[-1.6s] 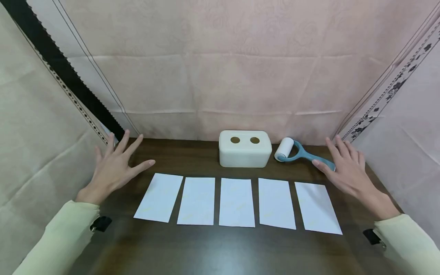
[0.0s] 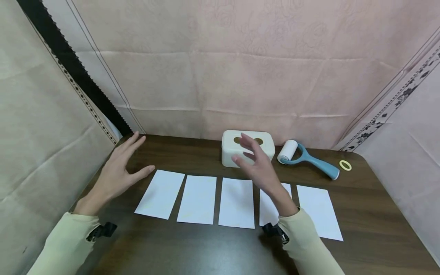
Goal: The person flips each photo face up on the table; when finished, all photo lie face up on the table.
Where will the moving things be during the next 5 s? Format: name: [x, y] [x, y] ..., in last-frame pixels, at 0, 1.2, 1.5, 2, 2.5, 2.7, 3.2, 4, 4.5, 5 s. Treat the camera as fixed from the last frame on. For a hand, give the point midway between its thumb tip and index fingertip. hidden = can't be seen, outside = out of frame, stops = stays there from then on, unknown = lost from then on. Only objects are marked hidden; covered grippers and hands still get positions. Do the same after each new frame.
family portrait photo: [162, 194] [162, 194] [162, 194] [162, 193] [162, 193] [162, 192] [162, 192] [158, 192] [154, 194] [152, 189]
left hand: [147, 153] [152, 185] [156, 193] [156, 198] [157, 199] [157, 198] [158, 198] [157, 188] [158, 183] [151, 181]
right hand: [235, 145] [182, 169] [177, 177] [176, 182] [177, 184] [178, 185] [175, 184] [170, 184] [162, 187] [162, 187]

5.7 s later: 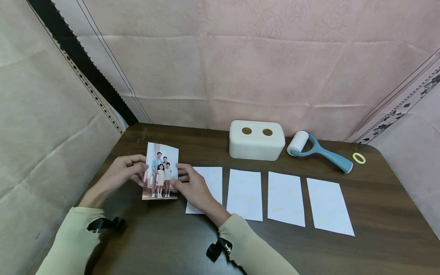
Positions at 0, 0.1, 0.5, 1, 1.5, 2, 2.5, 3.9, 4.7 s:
family portrait photo: [161, 172] [162, 172] [161, 176] [163, 181] stops
left hand: [147, 166] [146, 165] [148, 163] [150, 173] [150, 177] [149, 180] [156, 169] [198, 198] [199, 199]
right hand: [171, 173] [172, 172] [173, 177] [172, 181] [169, 185] [168, 188] [184, 177] [221, 180] [220, 182]

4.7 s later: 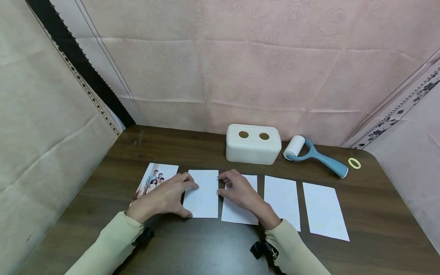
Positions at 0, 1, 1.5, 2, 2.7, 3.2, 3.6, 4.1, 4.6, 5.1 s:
blue group photo: [201, 193] [201, 193] [201, 192] [200, 192] [194, 195] [195, 189] [193, 182] [193, 180] [194, 185] [194, 190]
left hand: [194, 202] [194, 201] [195, 202] [195, 196] [201, 184] [194, 177] [187, 172] [178, 165] [180, 176] [182, 182]
right hand: [216, 186] [216, 188] [216, 185] [213, 185] [202, 188] [201, 188] [201, 185] [207, 178] [208, 180] [206, 188]

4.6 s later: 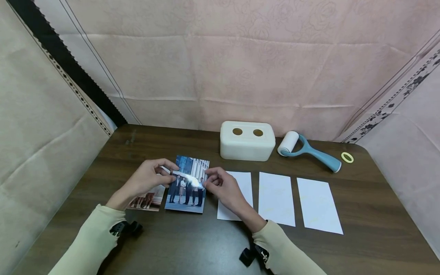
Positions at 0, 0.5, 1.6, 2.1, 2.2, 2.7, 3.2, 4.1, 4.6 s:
left hand: [174, 175] [176, 181] [177, 184] [179, 180] [182, 180] [200, 178] [215, 184] [233, 207] [232, 207]
right hand: [202, 178] [200, 187] [199, 191] [201, 185] [203, 183] [219, 178] [237, 177] [249, 185] [249, 185]

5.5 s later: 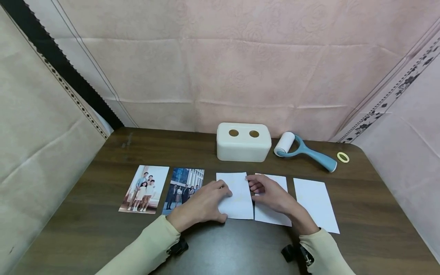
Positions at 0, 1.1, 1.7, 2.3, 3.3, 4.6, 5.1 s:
pink sunset silhouette photo: [234, 196] [233, 195] [225, 197] [225, 184] [229, 185] [227, 193] [227, 194]
left hand: [229, 207] [228, 201] [229, 183] [221, 175] [215, 178] [216, 189] [216, 190]
right hand: [247, 189] [242, 187] [231, 189] [232, 184] [241, 184] [237, 193] [237, 194]

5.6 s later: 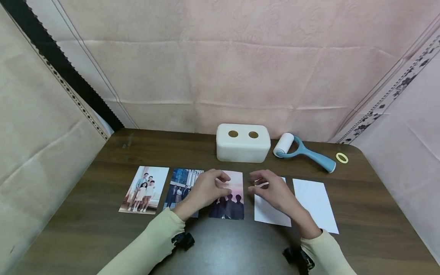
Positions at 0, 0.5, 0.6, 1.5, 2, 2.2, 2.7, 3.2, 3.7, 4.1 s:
left hand: [229, 186] [251, 195] [254, 195] [261, 209] [260, 209] [259, 208] [260, 207] [261, 209] [261, 209] [262, 194]
right hand: [249, 182] [271, 179] [274, 180] [281, 186] [281, 187] [282, 186] [285, 191] [286, 190] [284, 188] [277, 187]

